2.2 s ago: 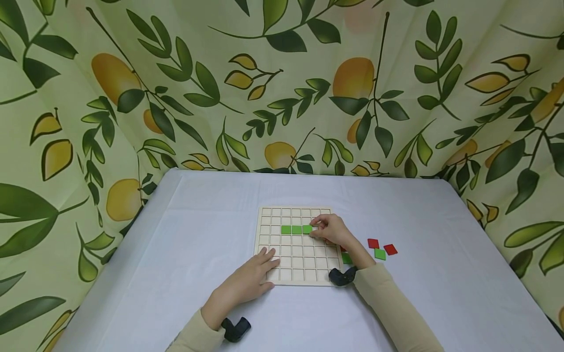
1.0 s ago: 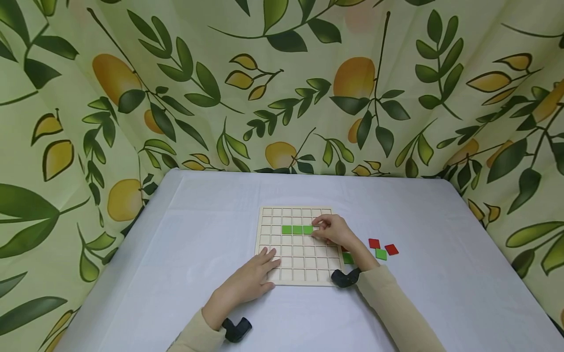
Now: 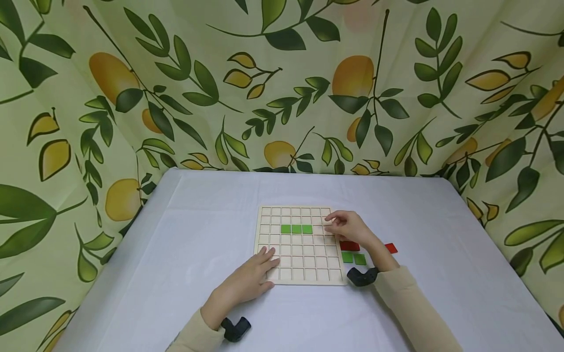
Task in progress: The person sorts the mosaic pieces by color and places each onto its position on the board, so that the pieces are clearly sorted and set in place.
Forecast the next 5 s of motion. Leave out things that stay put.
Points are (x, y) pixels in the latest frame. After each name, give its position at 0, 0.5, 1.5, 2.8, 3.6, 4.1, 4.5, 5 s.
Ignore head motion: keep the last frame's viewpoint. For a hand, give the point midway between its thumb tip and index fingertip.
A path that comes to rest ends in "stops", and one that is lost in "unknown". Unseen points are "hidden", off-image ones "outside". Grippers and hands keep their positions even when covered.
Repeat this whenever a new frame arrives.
green square tile: hidden (342, 233) (342, 233) (342, 231) (342, 229) (340, 227) (337, 226) (332, 226)
right hand: (329, 227) (337, 227) (347, 229) (347, 233) (348, 231) (346, 230) (343, 230) (338, 229)

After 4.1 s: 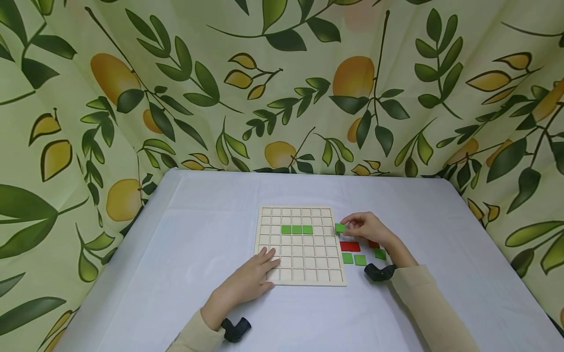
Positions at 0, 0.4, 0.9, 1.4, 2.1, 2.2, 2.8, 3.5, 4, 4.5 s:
green square tile: (340, 228) (337, 227) (332, 227) (327, 226) (323, 226) (321, 227) stops
right hand: (346, 230) (344, 230) (338, 230) (333, 229) (328, 230) stops

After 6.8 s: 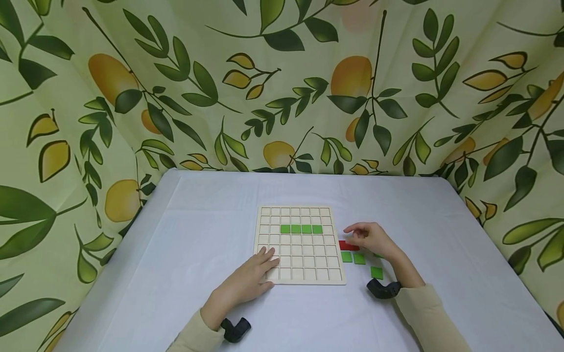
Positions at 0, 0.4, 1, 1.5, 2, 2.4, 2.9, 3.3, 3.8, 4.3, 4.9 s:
red square tile: (344, 245) (344, 245) (344, 245) (343, 239) (342, 230) (343, 229) (343, 229) (342, 227) (338, 231) (332, 234) (323, 237)
right hand: (349, 238) (349, 244) (349, 248) (348, 242) (347, 232) (348, 232) (348, 231) (348, 230) (345, 234) (340, 237) (329, 241)

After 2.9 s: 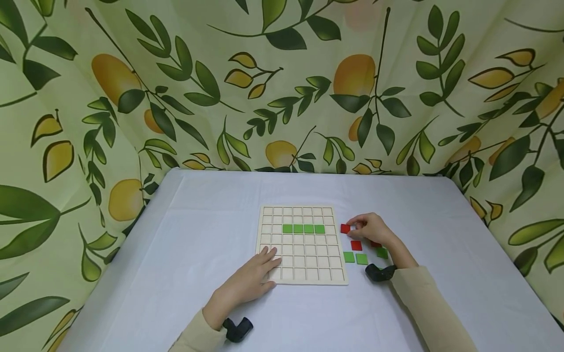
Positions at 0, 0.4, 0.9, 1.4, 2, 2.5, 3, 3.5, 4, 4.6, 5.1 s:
red square tile: (345, 229) (344, 227) (341, 230) (335, 234) (325, 237) (312, 241) (304, 239) (297, 241) (291, 239) stops
right hand: (351, 231) (351, 230) (347, 234) (342, 237) (331, 240) (318, 246) (310, 244) (301, 245) (295, 243) (293, 241) (291, 241)

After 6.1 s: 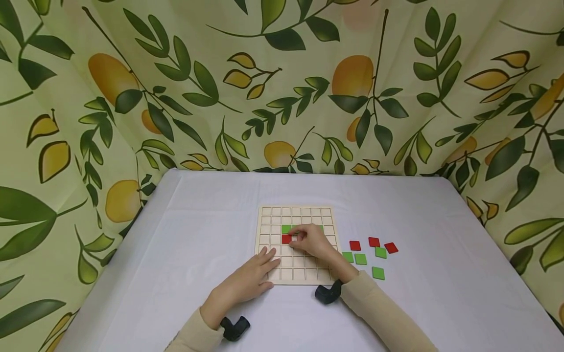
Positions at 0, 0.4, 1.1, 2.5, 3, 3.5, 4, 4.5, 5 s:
right hand: (291, 242) (293, 243) (313, 243) (354, 240) (359, 245) stops

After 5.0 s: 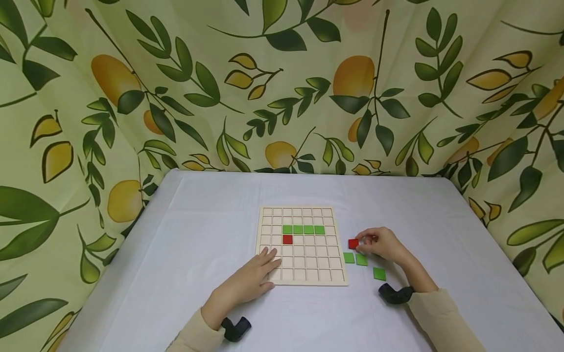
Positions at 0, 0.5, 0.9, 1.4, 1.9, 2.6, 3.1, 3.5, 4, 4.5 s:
red square tile: (353, 243) (348, 240) (342, 239) (335, 238) (327, 236) (314, 237) (305, 239) (301, 240) stops
right hand: (361, 247) (357, 243) (351, 242) (342, 241) (334, 240) (320, 241) (311, 243) (306, 243) stops

